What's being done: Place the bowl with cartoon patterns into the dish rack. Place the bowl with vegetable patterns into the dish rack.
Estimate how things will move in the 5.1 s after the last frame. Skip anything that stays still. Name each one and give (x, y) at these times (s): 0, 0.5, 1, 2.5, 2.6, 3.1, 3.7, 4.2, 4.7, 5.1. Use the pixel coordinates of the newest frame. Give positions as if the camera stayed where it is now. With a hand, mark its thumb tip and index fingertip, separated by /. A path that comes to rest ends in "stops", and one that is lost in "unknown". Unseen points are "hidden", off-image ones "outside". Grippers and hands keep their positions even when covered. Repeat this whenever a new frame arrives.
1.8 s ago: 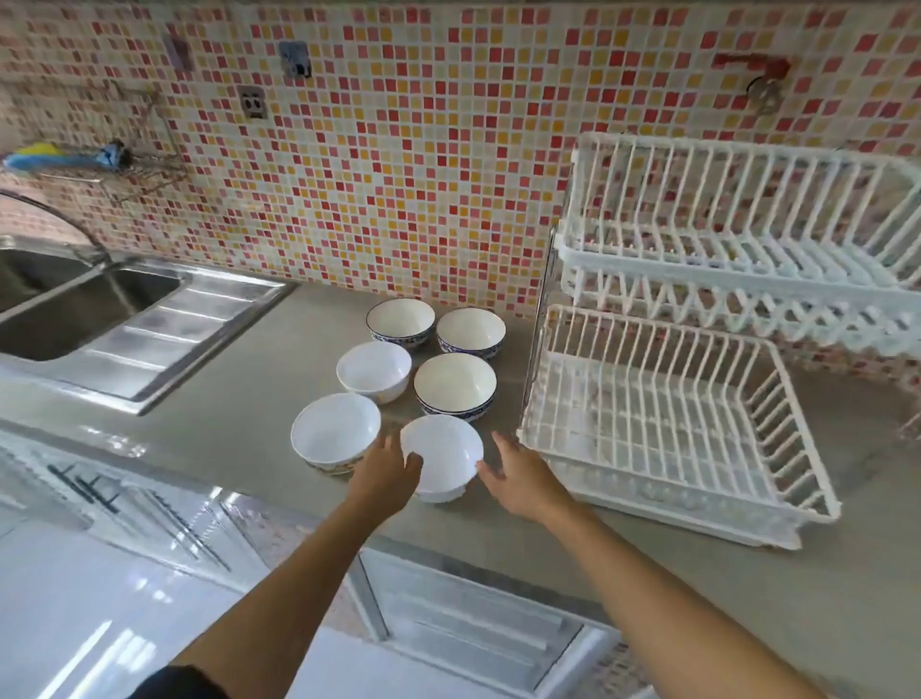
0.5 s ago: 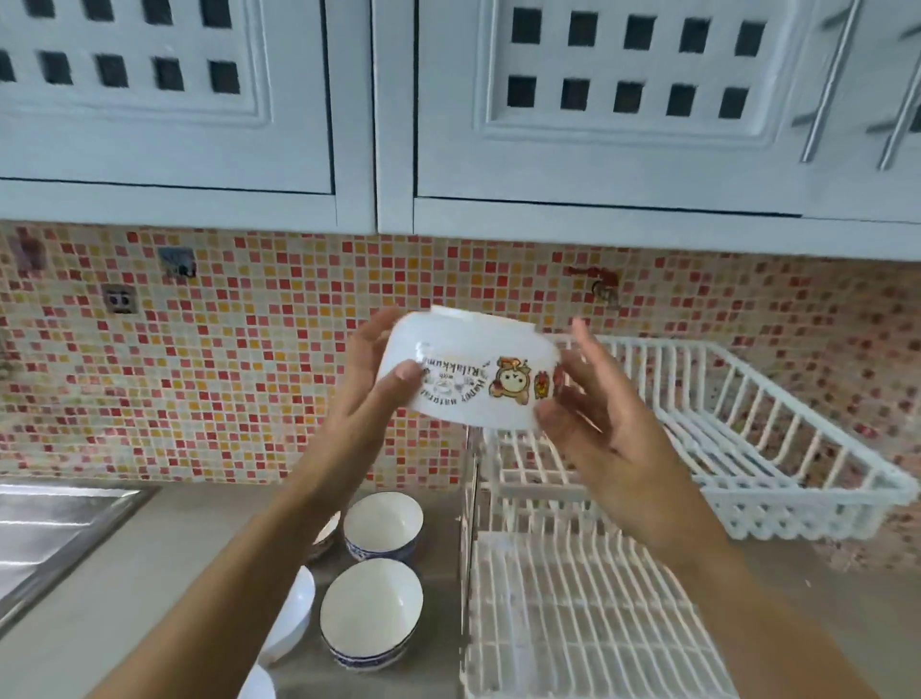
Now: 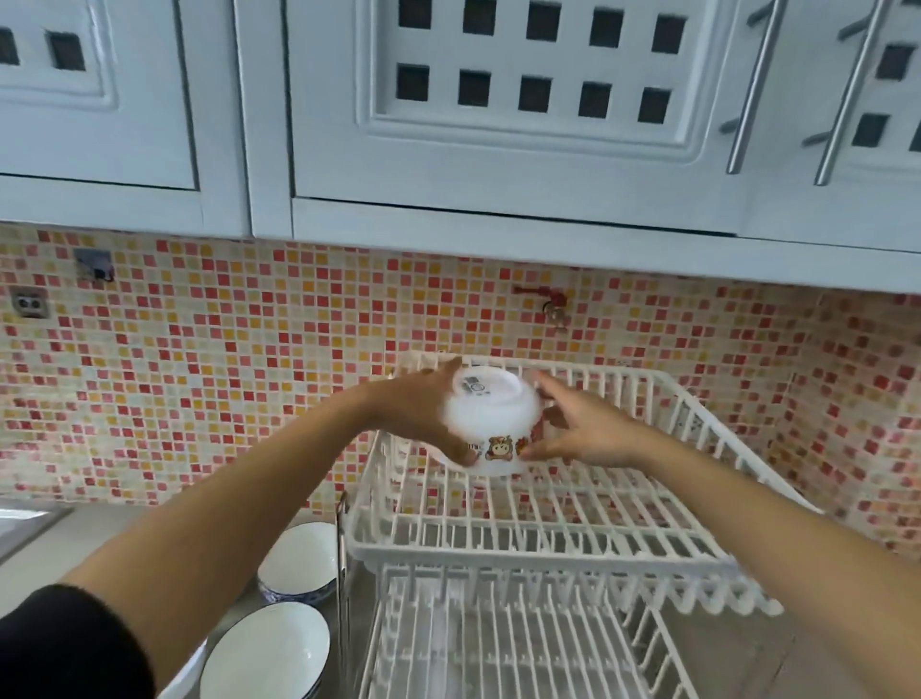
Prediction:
white bowl with cartoon print and lettering: (489, 421) (478, 448) (460, 472) stops
white bowl with cartoon bears: outside outside outside (62, 419) (199, 370) (482, 403) (474, 438) (378, 460) stops
white bowl with vegetable patterns: (187, 673) (187, 673) (187, 673) (187, 673) (187, 673) (187, 673) (187, 673) (187, 673) (187, 673) (149, 663)
left hand: (476, 461)/(466, 355) (460, 485)/(463, 378) (306, 387)/(302, 325) (80, 413)/(137, 357) (169, 361)/(235, 331) (483, 422)/(460, 352) (482, 439)/(468, 379) (233, 382)/(235, 360) (72, 620)/(58, 609) (81, 682)/(43, 677)
right hand: (514, 456)/(522, 365) (503, 482)/(503, 405) (327, 382)/(360, 319) (236, 398)/(275, 370) (324, 375)/(365, 325) (510, 446)/(522, 359) (505, 467)/(514, 385) (254, 389)/(294, 327) (142, 606)/(179, 563) (180, 647)/(214, 610)

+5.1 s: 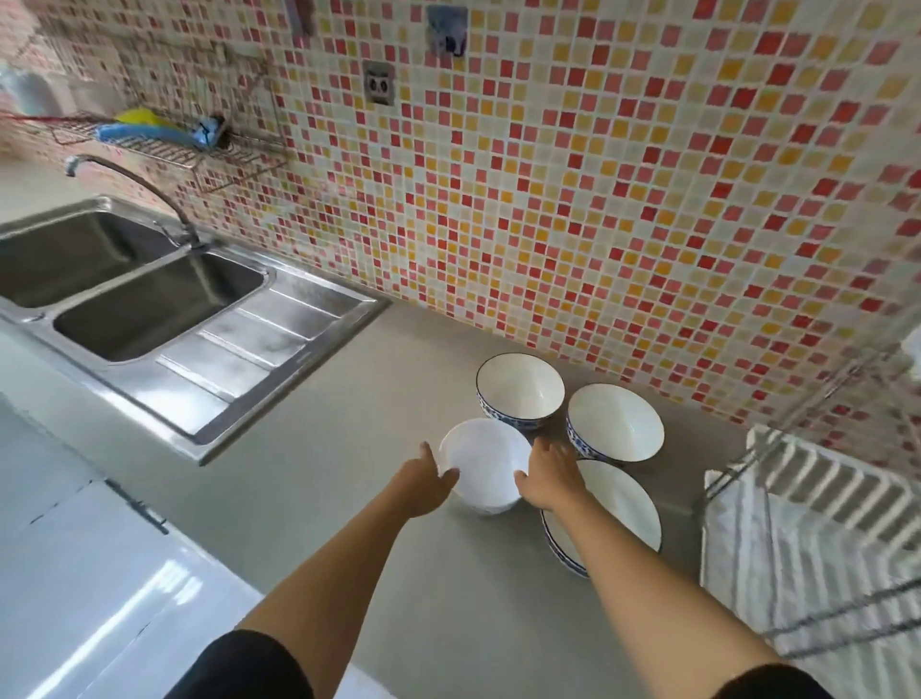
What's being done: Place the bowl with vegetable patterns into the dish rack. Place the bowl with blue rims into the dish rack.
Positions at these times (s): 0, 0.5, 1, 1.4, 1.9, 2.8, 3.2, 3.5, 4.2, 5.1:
white bowl with vegetable patterns: (484, 464) (471, 395) (601, 316) outside outside outside stops
bowl with dark blue patterned rim: (612, 515) (612, 515) (612, 515) (612, 515) (612, 515) (612, 515) (612, 515) (612, 515) (593, 519) outside
left hand: (454, 468)/(420, 447) (438, 376)/(418, 363) (547, 279)/(532, 292) unknown
right hand: (520, 469)/(539, 444) (523, 387)/(519, 352) (692, 364)/(745, 337) unknown

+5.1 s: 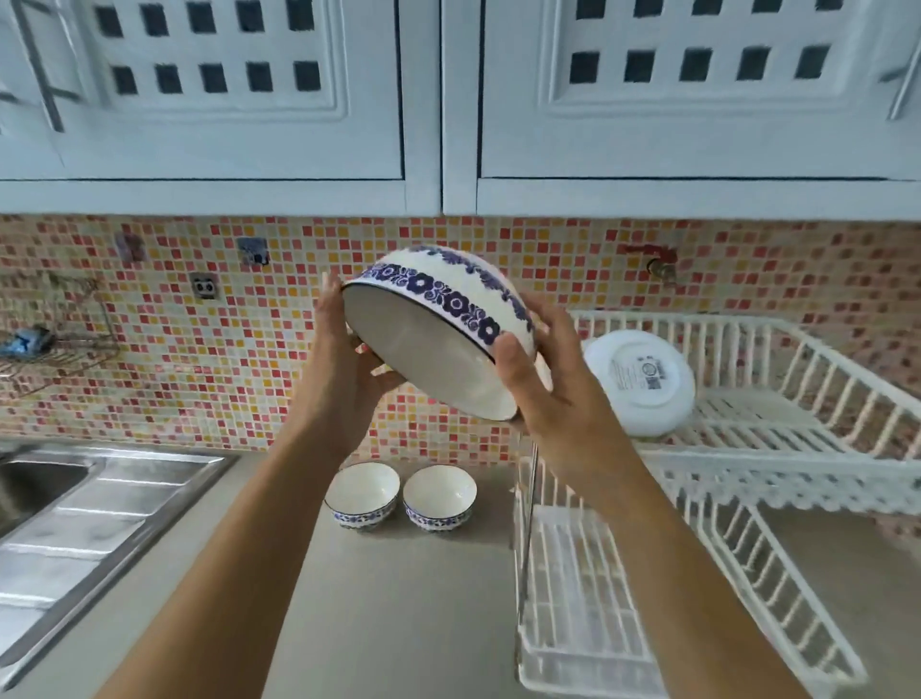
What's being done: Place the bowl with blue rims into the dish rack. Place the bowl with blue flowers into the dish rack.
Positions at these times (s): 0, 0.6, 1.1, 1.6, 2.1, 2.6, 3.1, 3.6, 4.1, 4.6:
bowl with dark blue patterned rim: (439, 330) (855, 320) (778, 363) (762, 386) (769, 398) (758, 407) stops
left hand: (332, 278)/(386, 281) (863, 356)/(824, 244) (780, 388)/(761, 317) (753, 406)/(752, 354) (755, 407)/(762, 349) (589, 328)/(575, 275) (348, 443)/(336, 405) (403, 514)/(390, 494) (417, 507)/(397, 496) (389, 509)/(380, 479)
right hand: (506, 340)/(511, 286) outside/(920, 266) (832, 396)/(802, 334) (805, 416)/(775, 359) (807, 424)/(779, 330) (630, 335)/(635, 270) (401, 449)/(430, 408) (458, 517)/(483, 521) (450, 515)/(461, 520) (450, 523)/(461, 512)

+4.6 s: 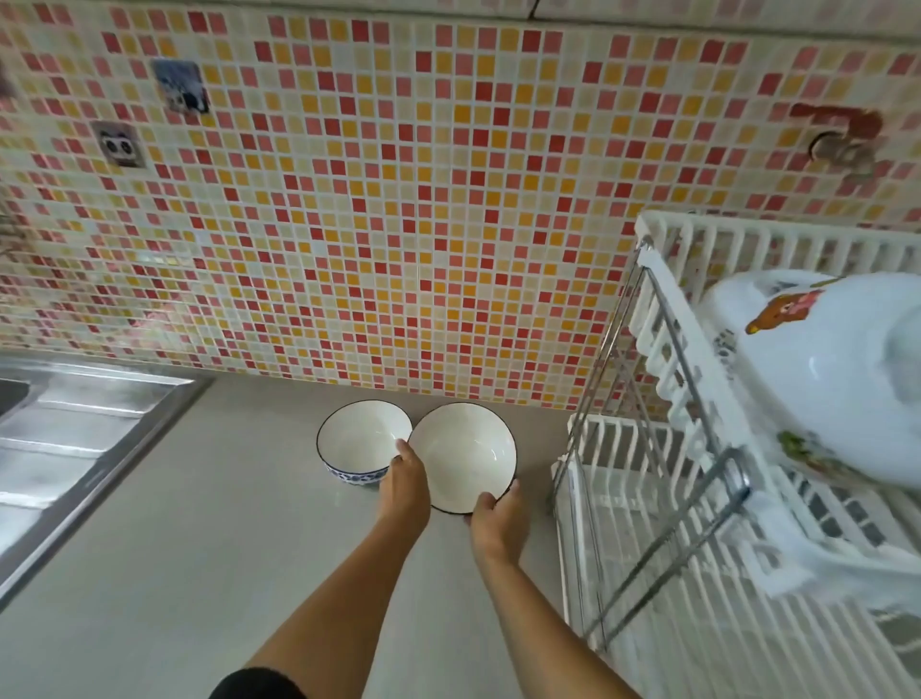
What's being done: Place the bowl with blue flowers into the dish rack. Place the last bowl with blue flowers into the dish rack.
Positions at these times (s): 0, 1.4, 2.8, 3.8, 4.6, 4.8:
bowl with blue flowers: (462, 457) hidden outside outside stops

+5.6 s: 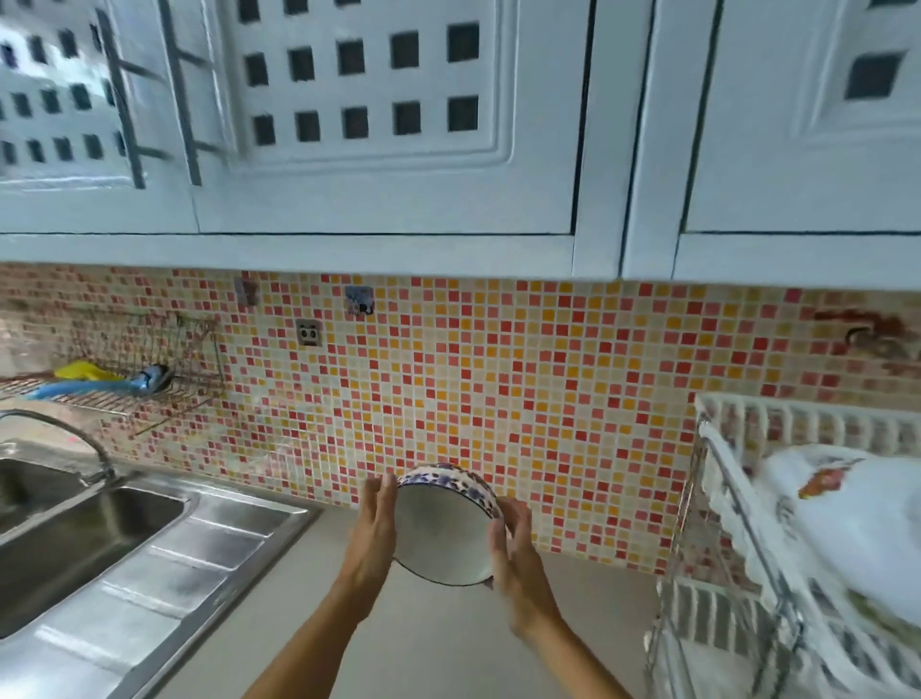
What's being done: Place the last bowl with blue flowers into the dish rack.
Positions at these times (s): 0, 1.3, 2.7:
bowl with blue flowers: (445, 526) outside outside
left hand: (390, 467)/(389, 463) outside outside
right hand: (484, 517)/(487, 488) outside outside

